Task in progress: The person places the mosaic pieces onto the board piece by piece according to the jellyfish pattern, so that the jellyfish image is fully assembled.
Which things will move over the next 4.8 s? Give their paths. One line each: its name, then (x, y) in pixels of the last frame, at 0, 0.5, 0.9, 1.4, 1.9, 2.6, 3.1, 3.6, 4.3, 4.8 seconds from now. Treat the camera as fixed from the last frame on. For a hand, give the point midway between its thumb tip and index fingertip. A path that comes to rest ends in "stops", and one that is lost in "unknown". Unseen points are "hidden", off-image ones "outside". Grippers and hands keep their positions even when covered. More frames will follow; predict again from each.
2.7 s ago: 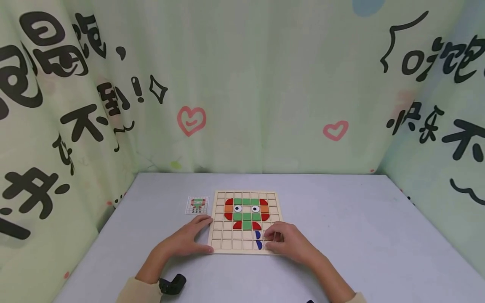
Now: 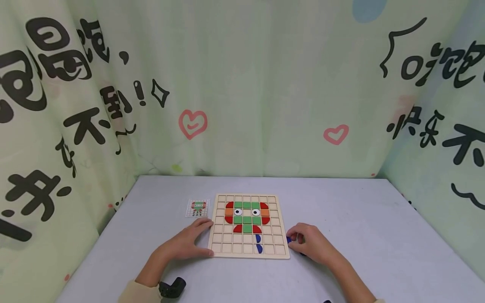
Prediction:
blue half-circle mosaic piece: (289, 240) (291, 239) (286, 237) (266, 237) (253, 237) (249, 237) stops
blue half-circle mosaic piece: hidden hidden hidden hidden hidden hidden hidden hidden (305, 249) (296, 240)
blue half-circle mosaic piece: hidden hidden hidden hidden hidden hidden hidden hidden (301, 250) (292, 241)
right hand: (293, 238) (294, 238) (289, 236) (270, 238) (258, 236) (255, 236) (272, 232) (292, 234) (306, 247) (299, 238)

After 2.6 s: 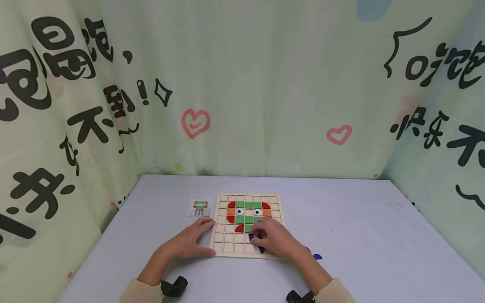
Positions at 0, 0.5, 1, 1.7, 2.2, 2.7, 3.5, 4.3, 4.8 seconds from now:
blue half-circle mosaic piece: hidden hidden hidden (307, 250) (298, 240) (295, 234) (295, 237) (285, 236) (264, 241)
blue half-circle mosaic piece: hidden hidden hidden (303, 251) (294, 241) (290, 234) stops
right hand: (257, 236) (274, 233) (294, 234) (308, 248) (301, 239) (299, 234) (300, 236) (289, 236) (270, 241)

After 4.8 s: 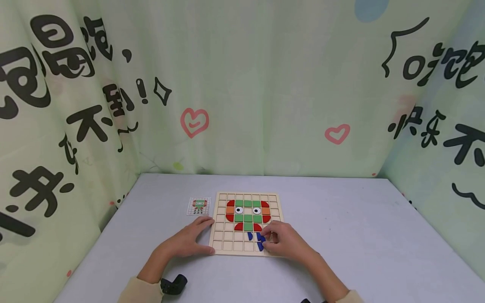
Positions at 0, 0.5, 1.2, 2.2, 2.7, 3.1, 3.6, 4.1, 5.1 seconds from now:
blue half-circle mosaic piece: (263, 239) (252, 243) stops
blue half-circle mosaic piece: (314, 255) (314, 255) hidden (315, 252) (307, 243) (298, 240) (296, 239) (290, 237) (248, 235)
right hand: (268, 239) (258, 243) (274, 239) (310, 248) (310, 241) (303, 238) (299, 239) (294, 236) (252, 234)

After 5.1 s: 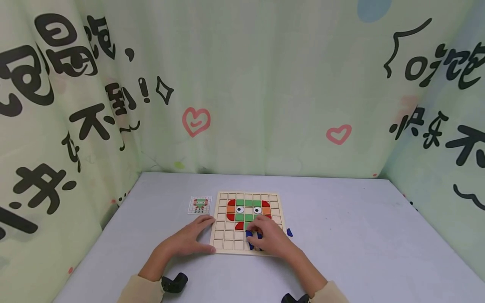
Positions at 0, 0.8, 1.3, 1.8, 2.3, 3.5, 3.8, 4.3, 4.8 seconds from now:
blue half-circle mosaic piece: (289, 232) (289, 232) (289, 232) (289, 232) (293, 232) (273, 234) (259, 239) (245, 242) (241, 244)
right hand: (253, 233) (252, 231) (285, 231) (294, 229) (298, 229) (278, 233) (264, 239) (250, 242) (246, 243)

